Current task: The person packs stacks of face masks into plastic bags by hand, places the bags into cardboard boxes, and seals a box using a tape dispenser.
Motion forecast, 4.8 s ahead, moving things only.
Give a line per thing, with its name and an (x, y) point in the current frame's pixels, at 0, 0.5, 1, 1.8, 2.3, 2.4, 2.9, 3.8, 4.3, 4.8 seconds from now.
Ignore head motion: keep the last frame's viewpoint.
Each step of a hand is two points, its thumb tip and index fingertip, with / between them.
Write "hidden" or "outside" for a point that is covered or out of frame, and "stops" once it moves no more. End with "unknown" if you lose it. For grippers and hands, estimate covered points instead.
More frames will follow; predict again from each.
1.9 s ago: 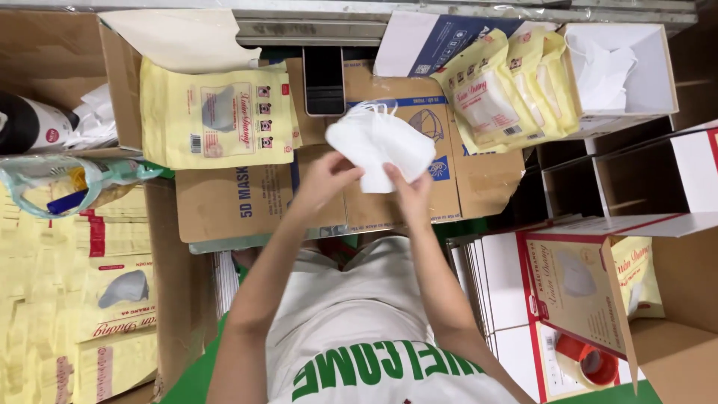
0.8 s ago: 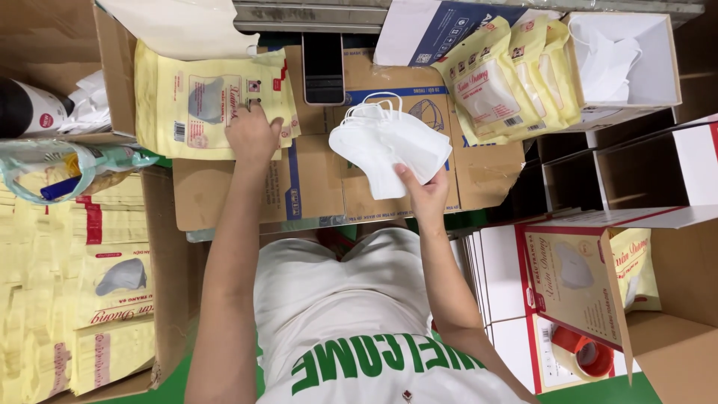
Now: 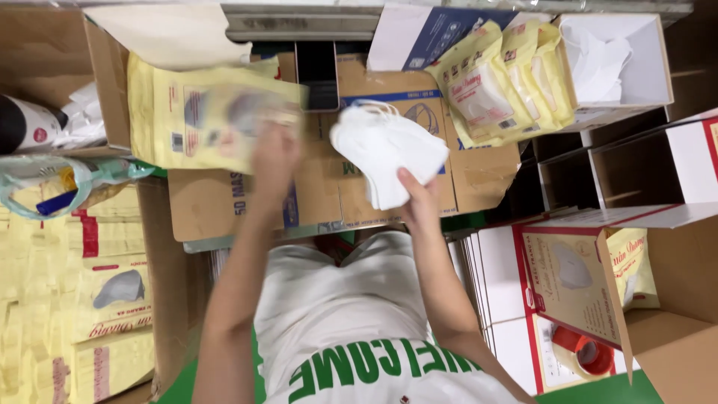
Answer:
stack of white face masks: (388, 151) (389, 177) (398, 189) hidden hidden hidden hidden hidden hidden hidden
yellow plastic mask bag: (233, 119) (344, 105) (364, 181) (344, 197) (354, 199) (365, 177) (446, 75) stops
stack of white face masks: hidden hidden hidden outside outside outside outside (297, 21) (358, 143) (366, 142)
left hand: (297, 138)/(293, 132) (361, 167)/(359, 161) (357, 192)/(355, 160) (342, 163)/(348, 163) (352, 173)/(355, 166) (341, 157)/(344, 147) outside (309, 107)/(311, 101) (355, 168)/(321, 91) (363, 178)/(343, 119)
right hand: (398, 169)/(406, 147) (391, 172)/(401, 156) (401, 187)/(403, 165) (398, 190)/(395, 169) (391, 191)/(390, 184) (396, 188)/(411, 155) (440, 100)/(462, 53) (412, 123)/(436, 91) (381, 167)/(387, 131) (362, 178)/(402, 121)

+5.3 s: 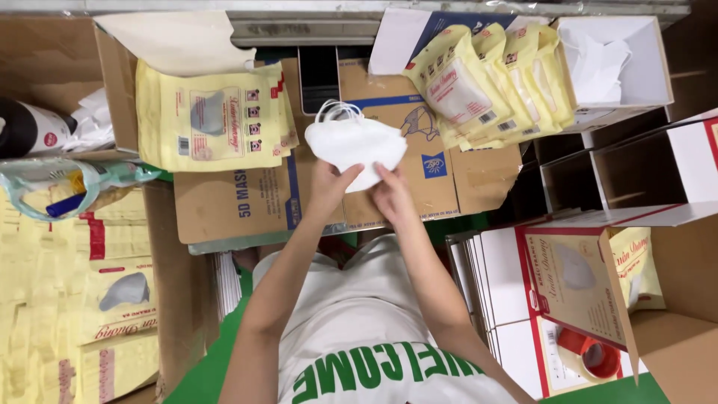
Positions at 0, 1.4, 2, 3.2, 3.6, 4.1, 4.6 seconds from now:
stack of white face masks: (356, 148) (365, 181) (350, 181) hidden hidden hidden hidden
yellow plastic mask bag: (220, 121) (220, 117) (337, 114) (348, 193) (343, 208) (370, 187) (436, 91)
left hand: (358, 169)/(346, 148) (287, 142)/(283, 130) (342, 161)/(340, 152) (353, 161)/(353, 162) (360, 177)/(363, 169) (361, 162)/(363, 156) (462, 81)/(403, 61)
right hand: (373, 169)/(389, 144) (401, 178)/(407, 165) (394, 177)/(402, 161) (405, 200)/(406, 178) (393, 200)/(392, 189) (410, 196)/(412, 172) (509, 135)/(567, 121)

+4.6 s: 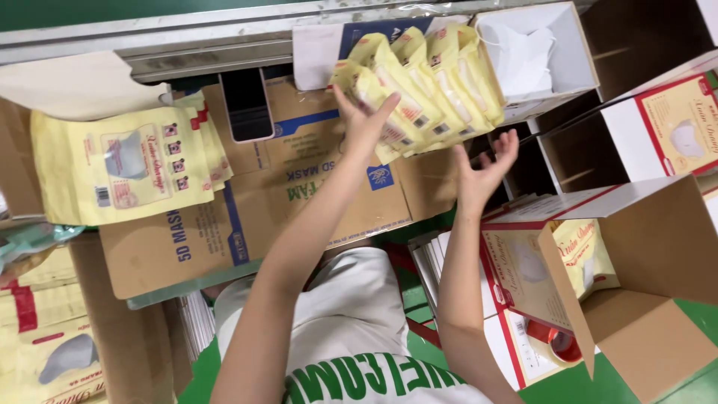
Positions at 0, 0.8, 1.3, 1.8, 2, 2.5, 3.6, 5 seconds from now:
yellow plastic mask bag: (374, 110) (357, 105) (348, 142) (318, 194) (323, 201) (503, 179) (591, 254) hidden
bunch of filled yellow mask bags: (449, 88) (426, 78) (459, 122) (622, 242) (594, 233) (622, 236) hidden hidden
red and white cardboard box: (583, 267) (583, 267) (583, 267) (583, 267) (583, 267) (583, 267) (574, 247) (558, 270)
red tape dispenser: (553, 340) (553, 340) (553, 340) (553, 340) (553, 340) (553, 340) hidden (654, 286)
left hand: (394, 99)/(337, 85) (367, 95)/(328, 68) (348, 146)/(343, 130) (317, 205)/(317, 182) (317, 209)/(318, 188) (511, 190)/(510, 174) (568, 311)/(550, 245) (525, 224)/(523, 202)
right hand: (448, 145)/(498, 125) (426, 109)/(483, 72) (470, 162)/(507, 140) (684, 257)/(713, 254) (641, 243)/(672, 229) (634, 223)/(646, 165) (641, 249)/(638, 240) outside/(717, 248)

